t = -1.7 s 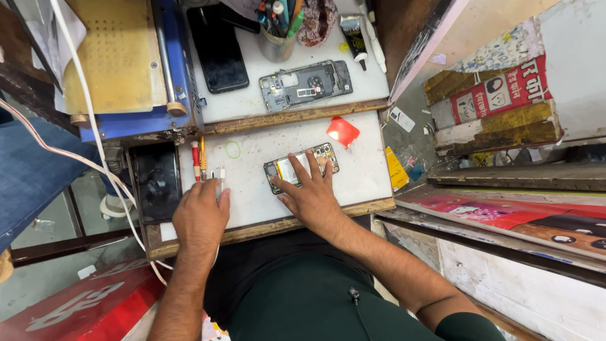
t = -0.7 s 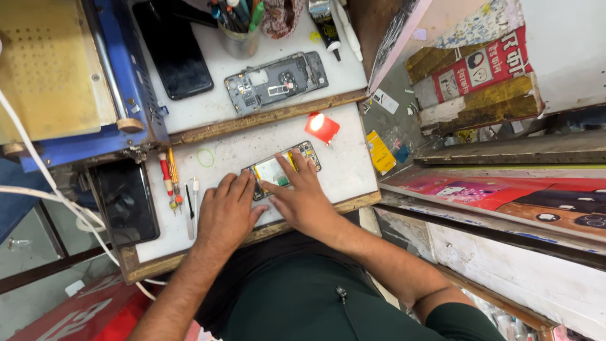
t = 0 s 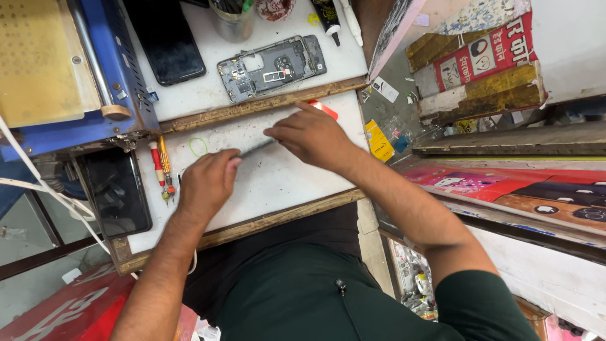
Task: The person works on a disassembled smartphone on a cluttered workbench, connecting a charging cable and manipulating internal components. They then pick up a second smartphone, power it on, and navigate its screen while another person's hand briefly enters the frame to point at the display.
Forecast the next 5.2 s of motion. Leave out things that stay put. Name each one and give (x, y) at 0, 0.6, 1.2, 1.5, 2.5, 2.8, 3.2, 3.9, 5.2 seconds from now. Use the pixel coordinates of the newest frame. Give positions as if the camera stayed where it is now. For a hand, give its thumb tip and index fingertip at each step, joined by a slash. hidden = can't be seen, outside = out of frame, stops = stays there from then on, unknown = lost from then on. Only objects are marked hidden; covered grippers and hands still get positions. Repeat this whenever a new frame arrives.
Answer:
smartphone with exposed battery and no back cover: (265, 144) (252, 156) (271, 150) (269, 150) (267, 148) (268, 147) (269, 147) (268, 147) (275, 159)
white charging cable: (194, 261) (194, 261) (197, 181) (221, 176) (226, 169) (227, 168) (228, 168) (227, 166) (211, 185)
left hand: (242, 163)/(236, 152) (243, 165)/(236, 159) (205, 184)/(193, 176) (224, 177)/(221, 167) (226, 172)/(225, 162) (227, 173)/(225, 162) (230, 171)/(226, 161) (225, 171)/(225, 164) (241, 180)/(239, 171)
right hand: (283, 146)/(266, 131) (264, 157)/(243, 152) (254, 170)/(244, 161) (251, 166)/(244, 159) (249, 166)/(242, 157) (248, 166)/(240, 157) (250, 166)/(240, 157) (247, 166)/(240, 157) (284, 155)/(311, 116)

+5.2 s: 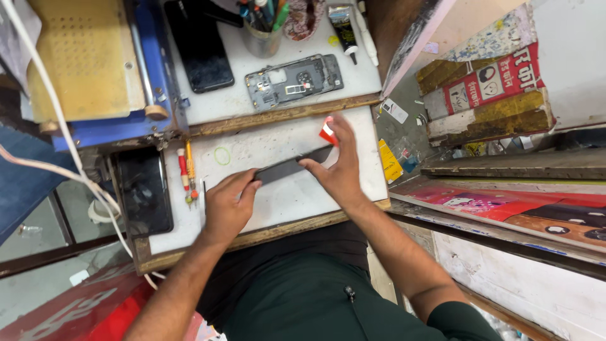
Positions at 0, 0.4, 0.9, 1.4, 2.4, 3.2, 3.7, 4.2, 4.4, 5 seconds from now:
smartphone with exposed battery and no back cover: (293, 166) (286, 172) (293, 180) (289, 185) (283, 181) (288, 174) (280, 176) (277, 173) (276, 174) (284, 177)
left hand: (258, 185)/(257, 175) (258, 208)/(258, 199) (260, 227)/(257, 212) (252, 232)/(248, 213) (247, 229)/(245, 213) (257, 222)/(252, 207) (245, 222)/(242, 205) (245, 221)/(240, 201) (244, 223)/(240, 202) (252, 226)/(250, 207)
right hand: (300, 163)/(328, 126) (304, 175)/(323, 128) (321, 171)/(332, 129) (330, 175)/(333, 131) (295, 196)/(328, 124) (295, 179)/(331, 117) (293, 180)/(325, 120) (283, 194)/(332, 120) (279, 205)/(320, 135) (285, 199)/(324, 138)

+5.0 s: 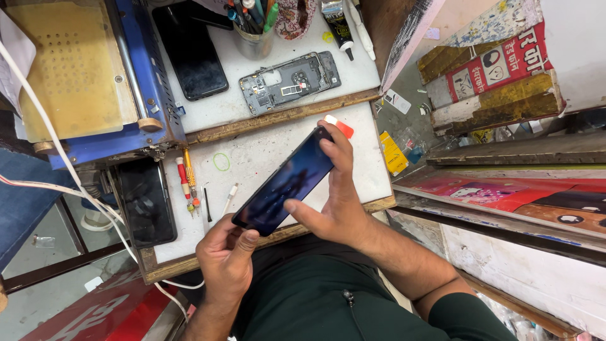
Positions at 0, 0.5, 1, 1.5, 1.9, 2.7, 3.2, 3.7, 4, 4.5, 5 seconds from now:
smartphone with exposed battery and no back cover: (285, 182) (288, 182) (282, 182) (280, 182) (276, 181) (278, 181) (282, 181) (283, 181) (283, 182) (280, 185) (291, 194)
left hand: (255, 233)/(253, 213) (259, 232)/(255, 217) (256, 231)/(253, 216) (251, 229)/(248, 213) (246, 231)/(241, 213) (247, 231)/(245, 213) (252, 232)/(251, 216) (252, 232)/(251, 216) (251, 232)/(250, 217) (248, 235)/(247, 219) (252, 245)/(248, 228)
right hand: (287, 205)/(323, 142) (302, 190)/(332, 131) (280, 209)/(324, 134) (285, 199)/(324, 133) (310, 195)/(323, 127) (293, 198)/(319, 125) (293, 197)/(327, 128) (299, 188)/(326, 126) (310, 179)/(326, 127) (308, 192)/(325, 129) (322, 190)/(342, 136)

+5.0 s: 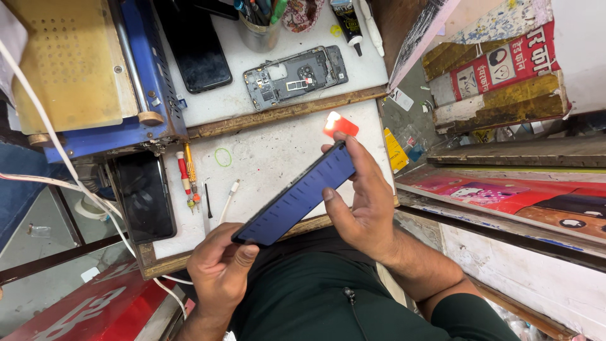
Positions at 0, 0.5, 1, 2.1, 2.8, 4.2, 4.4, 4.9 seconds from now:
smartphone with exposed battery and no back cover: (295, 194) (490, 241) (295, 174) (288, 170) stops
left hand: (254, 245)/(250, 227) (408, 301)/(415, 291) (254, 213)/(254, 197) (264, 208)/(268, 191) (273, 216)/(273, 197) (280, 213)/(270, 190) (281, 208)/(273, 189) (265, 202)/(262, 186)
right hand: (327, 192)/(351, 137) (499, 234)/(530, 193) (313, 181)/(353, 120) (309, 158)/(305, 142) (317, 185)/(310, 164) (309, 179)/(295, 151) (308, 179)/(293, 149) (309, 160)/(289, 144)

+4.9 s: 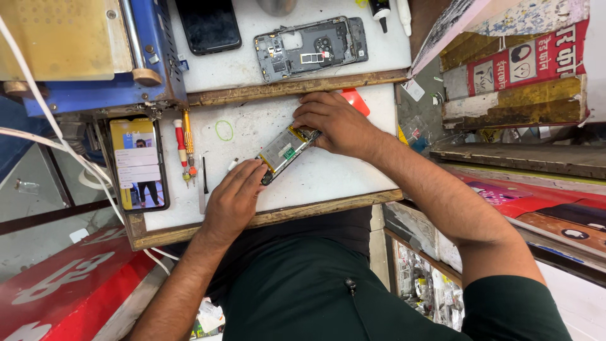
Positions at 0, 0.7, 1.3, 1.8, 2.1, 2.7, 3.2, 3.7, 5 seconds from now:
smartphone with exposed battery and no back cover: (287, 149) (292, 148) (302, 180) (285, 144) (282, 139) (281, 139) (276, 142) (273, 147) (272, 144)
left hand: (263, 183)/(262, 166) (251, 181)/(257, 170) (259, 206)/(269, 198) (249, 164)/(250, 149) (245, 160)/(249, 147) (237, 157)/(246, 145) (233, 158)/(241, 145) (229, 158)/(239, 148) (230, 155)/(236, 144)
right hand: (314, 144)/(294, 124) (302, 152)/(309, 108) (350, 157)/(326, 140) (319, 101)/(307, 111) (308, 93)/(301, 96) (325, 107)/(307, 115) (324, 115)/(301, 111) (317, 131)/(300, 133) (313, 123)/(293, 128)

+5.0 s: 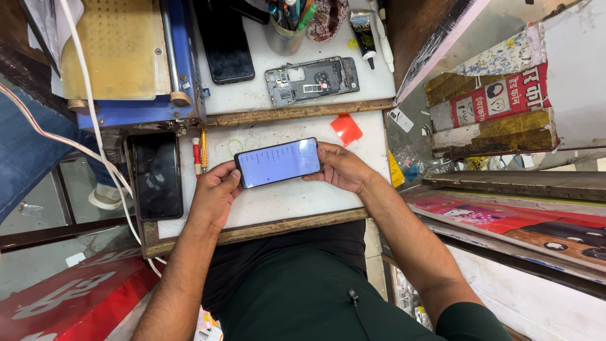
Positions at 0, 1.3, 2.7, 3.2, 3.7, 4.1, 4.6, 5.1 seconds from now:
left hand: (239, 172)/(244, 163) (244, 171)/(270, 170) (236, 169)/(257, 171) (234, 167)/(272, 174) (237, 169)/(265, 169) (243, 170)/(264, 168) (242, 169)/(262, 168) (241, 167)/(259, 169)
right hand: (315, 143)/(297, 148) (315, 144)/(294, 148) (315, 142)/(295, 145) (316, 145)/(297, 148) (316, 145)/(296, 147) (317, 144)/(300, 141) (294, 178)/(301, 135) (305, 161)/(300, 136)

